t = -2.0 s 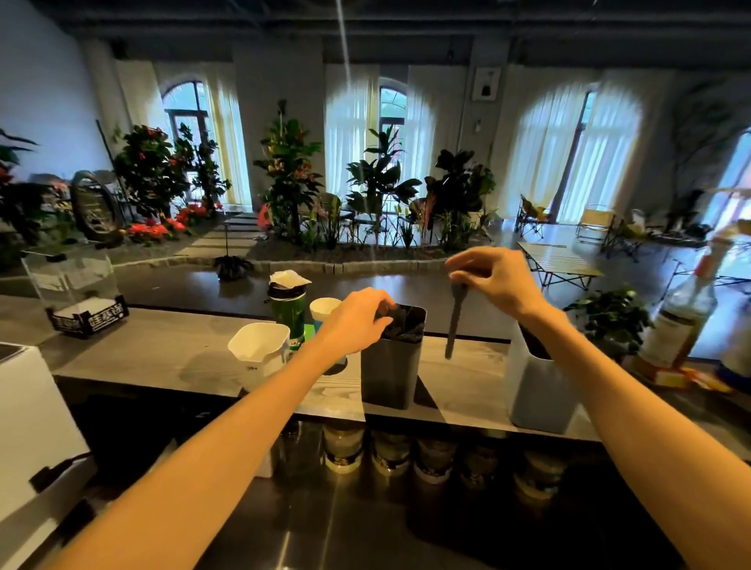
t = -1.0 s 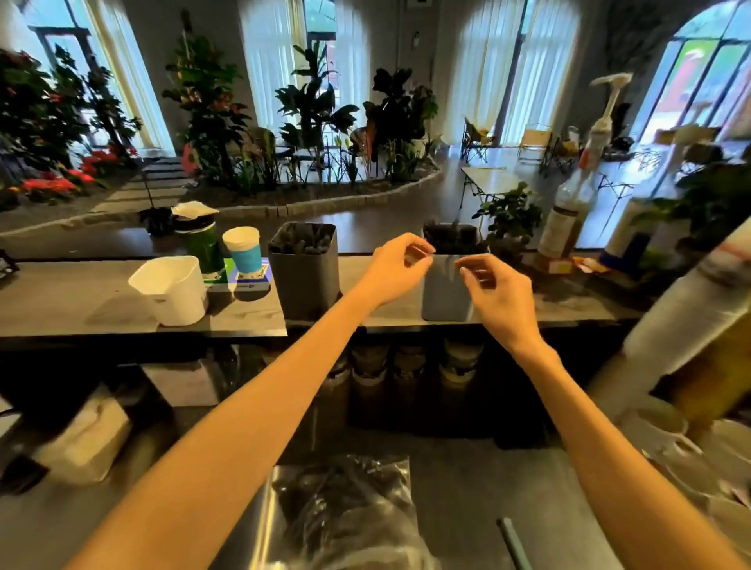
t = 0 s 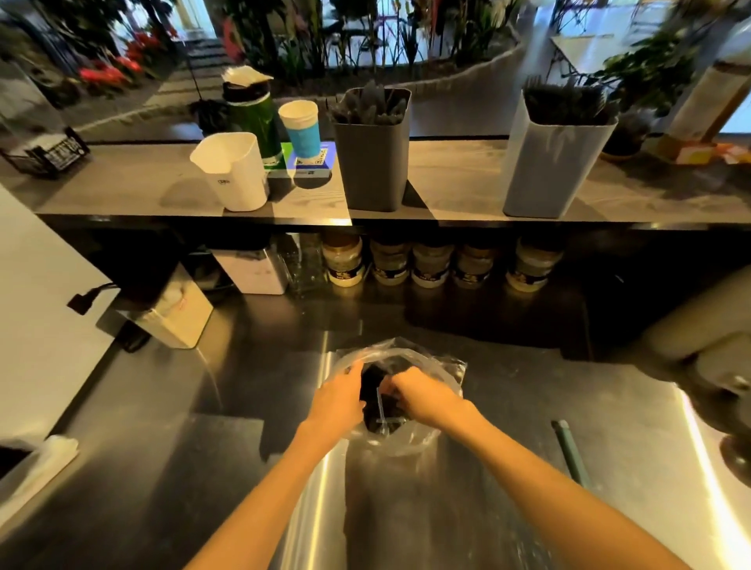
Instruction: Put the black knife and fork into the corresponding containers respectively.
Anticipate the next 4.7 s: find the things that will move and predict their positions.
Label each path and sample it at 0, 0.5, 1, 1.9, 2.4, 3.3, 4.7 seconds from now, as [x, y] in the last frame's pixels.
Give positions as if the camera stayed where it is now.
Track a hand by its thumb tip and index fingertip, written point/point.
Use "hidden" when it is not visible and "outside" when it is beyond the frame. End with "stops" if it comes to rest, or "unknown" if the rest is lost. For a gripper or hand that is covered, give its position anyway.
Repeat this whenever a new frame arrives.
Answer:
clear plastic bag: [399, 394] [405, 400] [406, 419] [404, 362] stops
bunch of black plastic cutlery: hidden hidden [389, 419] [422, 399] [430, 364] [424, 353] [364, 244]
black plastic fork: hidden hidden hidden hidden hidden [434, 354] [430, 228]
left hand: [362, 398]/[363, 356] [355, 395]/[371, 367] [366, 404]/[381, 384] [410, 390]/[420, 379] [428, 387]/[438, 386] [426, 373]/[430, 375] [369, 258]/[374, 277]
right hand: [402, 400]/[384, 386] [391, 425]/[373, 382] [403, 433]/[399, 422] [419, 410]/[421, 396] [429, 356]/[427, 358] [440, 350]/[445, 339] [487, 187]/[480, 188]

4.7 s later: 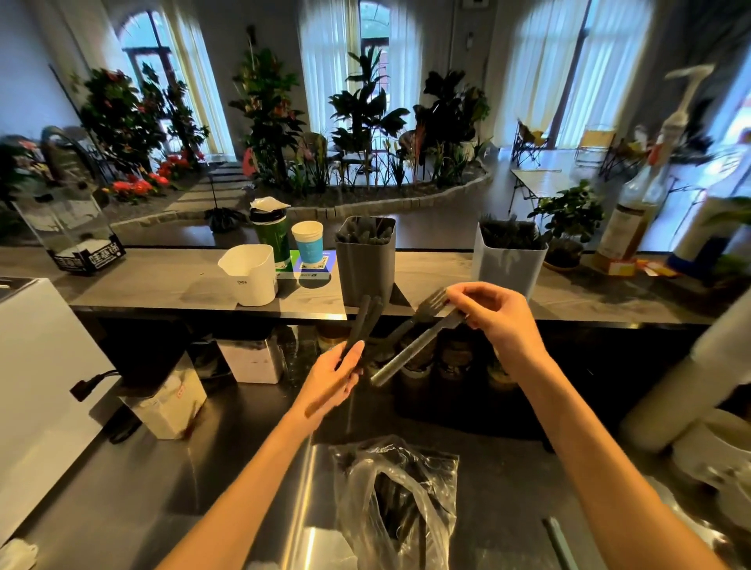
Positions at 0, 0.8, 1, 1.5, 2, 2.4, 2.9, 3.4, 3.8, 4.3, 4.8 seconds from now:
clear plastic bag: [393, 505] [393, 505] [393, 505] [393, 505] [393, 505] [393, 505] [393, 505] [393, 505] [393, 505] [396, 525] [397, 525]
bunch of black plastic cutlery: [358, 335] [449, 224] [445, 226] [396, 230] [386, 227] [364, 227] [376, 205] [380, 197] hidden hidden hidden
black plastic fork: [411, 323] [512, 205] [497, 227] hidden hidden hidden hidden hidden hidden hidden hidden
left hand: [362, 347]/[366, 363] [454, 218]/[465, 234] [450, 217]/[469, 227] [404, 188]/[421, 219] [391, 211]/[404, 224] [365, 207]/[382, 227] [325, 207]/[340, 212] [337, 199]/[350, 202] [349, 244]/[356, 252] [391, 519]/[391, 519] [364, 555]/[374, 505]
right hand: [452, 293]/[448, 294] [531, 176]/[533, 171] [505, 221]/[510, 214] [548, 184]/[552, 188] [433, 250]/[440, 258] [411, 248]/[406, 256] [404, 190]/[410, 189] [381, 174]/[390, 172] [401, 223]/[394, 239] [417, 520]/[408, 518] [392, 524]/[374, 497]

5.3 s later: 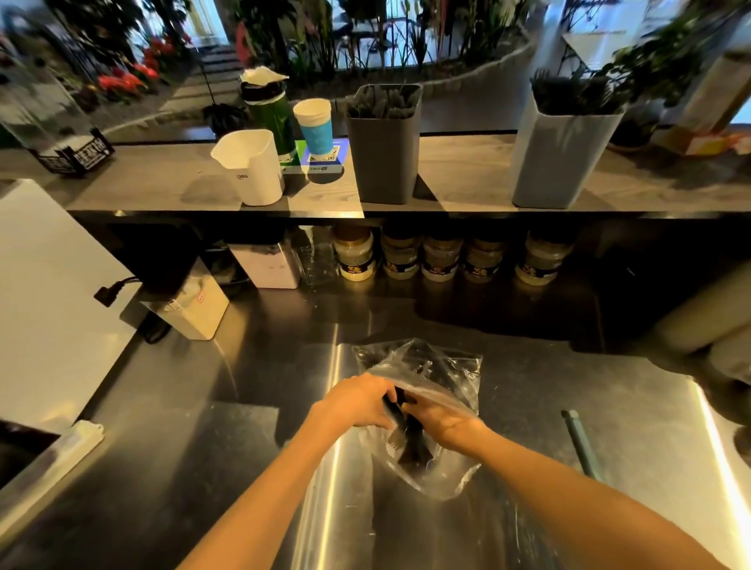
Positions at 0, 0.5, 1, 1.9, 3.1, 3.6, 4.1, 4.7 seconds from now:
clear plastic bag: [420, 414] [419, 432] [429, 443] stops
bunch of black plastic cutlery: [406, 423] [424, 402] [448, 347] [434, 336] [429, 207] [486, 95] [474, 87] outside
bunch of black plastic forks: hidden hidden hidden [439, 314] [567, 116] [621, 49] hidden hidden
left hand: [391, 423]/[397, 398] [370, 365]/[391, 366] [458, 383]/[459, 362] [442, 353]/[452, 366] [429, 224]/[439, 236] [490, 94]/[512, 105] [484, 85]/[508, 97] outside
right hand: [408, 425]/[403, 420] [418, 400]/[420, 391] [440, 345]/[433, 344] [456, 315]/[461, 301] [636, 49]/[639, 30] [629, 19]/outside [507, 5]/outside outside

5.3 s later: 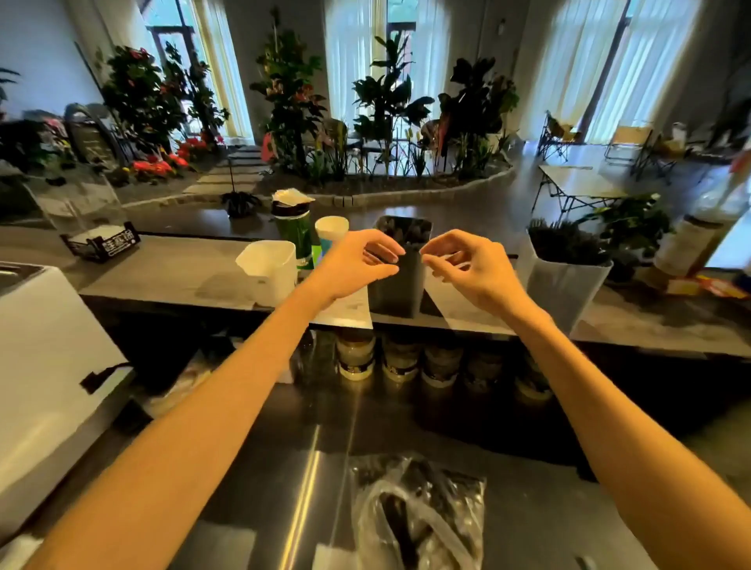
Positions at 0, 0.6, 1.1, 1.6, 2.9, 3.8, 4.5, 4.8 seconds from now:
clear plastic bag: [417, 515] [419, 554] [424, 558] [437, 561] outside stops
bunch of black plastic cutlery: hidden [402, 568] [395, 560] [428, 556] [418, 522] [359, 481] [389, 468] [381, 470]
left hand: [395, 271]/[398, 256] [374, 563]/[399, 517] [380, 530]/[391, 508] [376, 517]/[398, 500] [416, 467]/[425, 487] [347, 428]/[361, 437] [395, 421]/[417, 414] [371, 422]/[395, 406]
right hand: [424, 261]/[426, 256] outside/[421, 553] outside/[399, 565] [430, 564]/[430, 569] [431, 542]/[423, 562] outside/[415, 566] [445, 497]/[422, 508] [446, 508]/[444, 494]

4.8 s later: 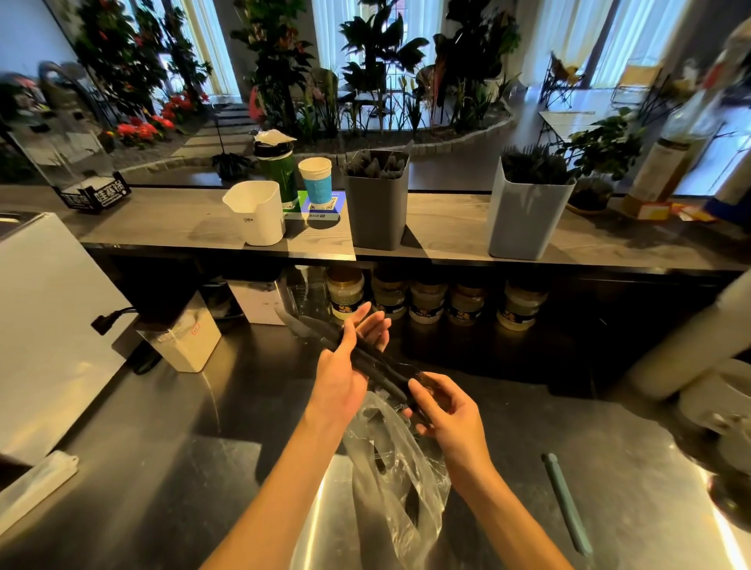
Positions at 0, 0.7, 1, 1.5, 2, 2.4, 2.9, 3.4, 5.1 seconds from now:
clear plastic bag: [397, 479] [397, 479] [397, 479] [397, 479] [397, 479] hidden hidden hidden [399, 443]
bunch of black plastic cutlery: [358, 358] [320, 338] [375, 369] [407, 299] [437, 165] [463, 157] [428, 155] [388, 88] hidden
bunch of black plastic forks: hidden [402, 378] [401, 369] [434, 290] [581, 85] [543, 148] hidden hidden hidden
left hand: [349, 323]/[371, 311] [335, 318]/[357, 320] [394, 354]/[415, 363] [425, 292]/[437, 314] [460, 142]/[477, 165] [481, 124]/[496, 143] [456, 144]/[459, 155] [378, 93]/[387, 74] unknown
right hand: [413, 386]/[413, 377] [436, 359]/[428, 350] [416, 330]/[412, 324] [439, 269]/[438, 266] [638, 20]/[653, 2] [545, 129]/[542, 120] [446, 74]/[430, 73] [400, 37]/[396, 28] [424, 486]/[414, 478]

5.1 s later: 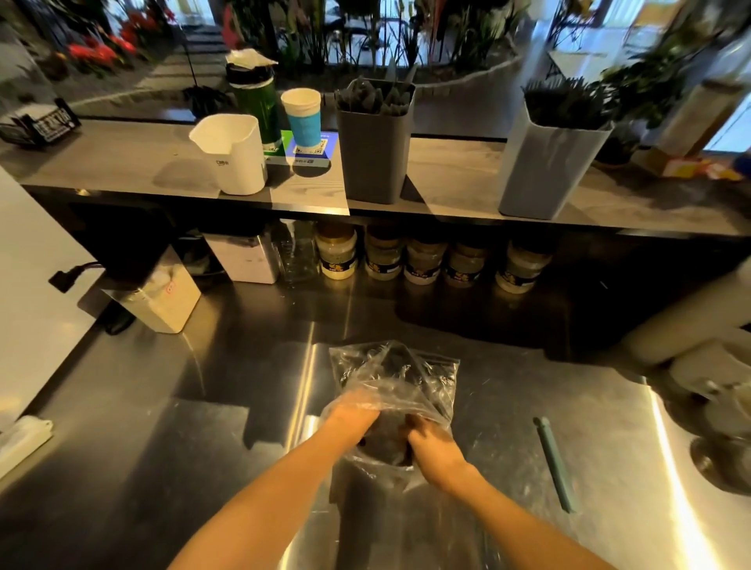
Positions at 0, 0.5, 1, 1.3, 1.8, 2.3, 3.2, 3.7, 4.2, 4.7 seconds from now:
clear plastic bag: [393, 409] [395, 402] [395, 388] [397, 395] [384, 420] stops
black plastic knife: hidden hidden hidden [391, 375] [369, 364] [381, 329] [342, 172] outside hidden hidden
black plastic fork: hidden hidden hidden [413, 415] [415, 387] [406, 341] [348, 167] [281, 117] [347, 69] [586, 41]
right hand: [417, 451]/[408, 442] [421, 439]/[407, 435] [413, 421]/[397, 411] [407, 424]/[399, 419] [414, 377]/[419, 370] [417, 322]/[412, 306] [343, 135]/[349, 133] outside [360, 12]/outside outside

